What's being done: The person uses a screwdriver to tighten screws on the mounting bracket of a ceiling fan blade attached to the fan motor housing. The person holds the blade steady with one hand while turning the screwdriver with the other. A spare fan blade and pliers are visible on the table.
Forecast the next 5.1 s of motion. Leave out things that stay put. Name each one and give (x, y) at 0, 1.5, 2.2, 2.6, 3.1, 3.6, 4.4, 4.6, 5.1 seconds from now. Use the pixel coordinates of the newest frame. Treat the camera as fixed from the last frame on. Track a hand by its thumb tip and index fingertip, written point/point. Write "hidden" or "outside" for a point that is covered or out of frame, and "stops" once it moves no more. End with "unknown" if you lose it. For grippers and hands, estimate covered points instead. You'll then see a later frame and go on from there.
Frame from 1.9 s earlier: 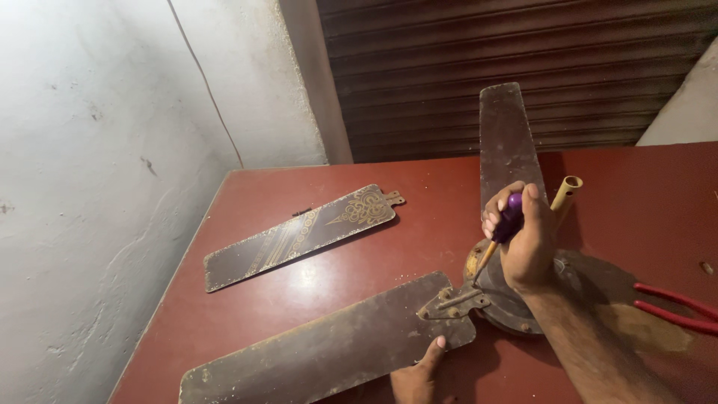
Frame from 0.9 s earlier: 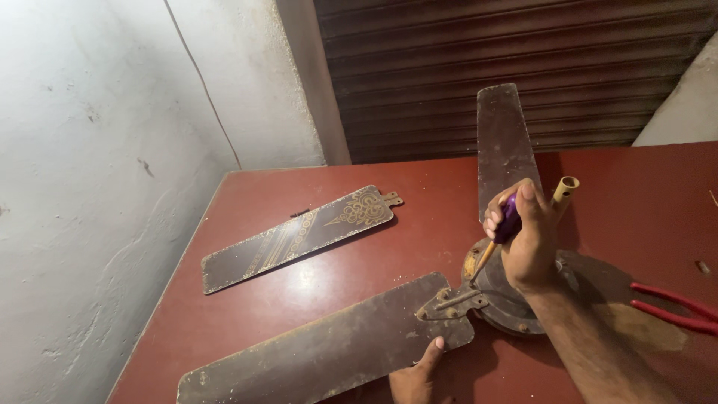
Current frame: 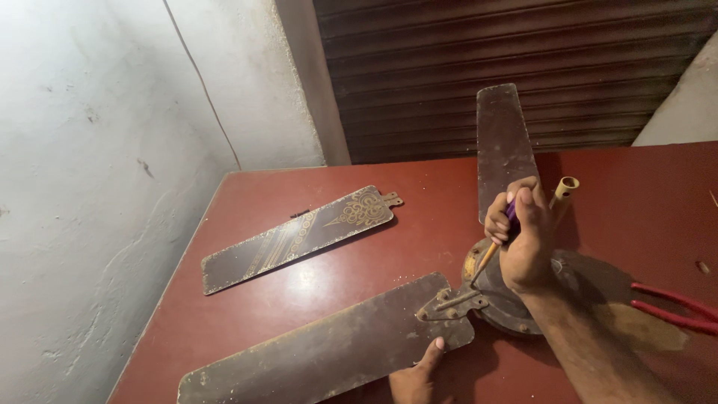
purple-handled screwdriver: (503, 236) (489, 236) (491, 237) (488, 235) (496, 235) (499, 237) (497, 234) (500, 236) (492, 237)
right hand: (528, 193)/(510, 203) (510, 190)/(489, 208) (509, 188)/(493, 221) (506, 189)/(498, 208) (529, 188)/(499, 208) (519, 194)/(506, 205) (533, 193)/(499, 213) (535, 190)/(507, 217) (521, 194)/(503, 205)

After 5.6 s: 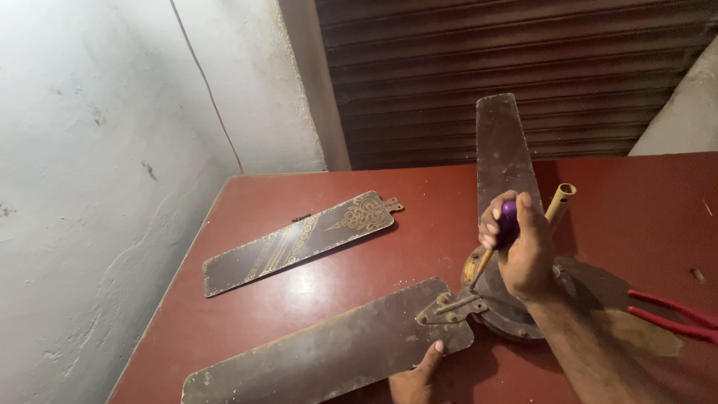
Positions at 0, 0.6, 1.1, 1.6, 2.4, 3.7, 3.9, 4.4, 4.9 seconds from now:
right hand: (529, 199)/(498, 220) (521, 202)/(506, 214) (534, 200)/(501, 223) (537, 198)/(515, 210) (534, 200)/(508, 217) (531, 199)/(514, 207) (530, 197)/(508, 211) (537, 197)/(505, 222) (531, 197)/(507, 211)

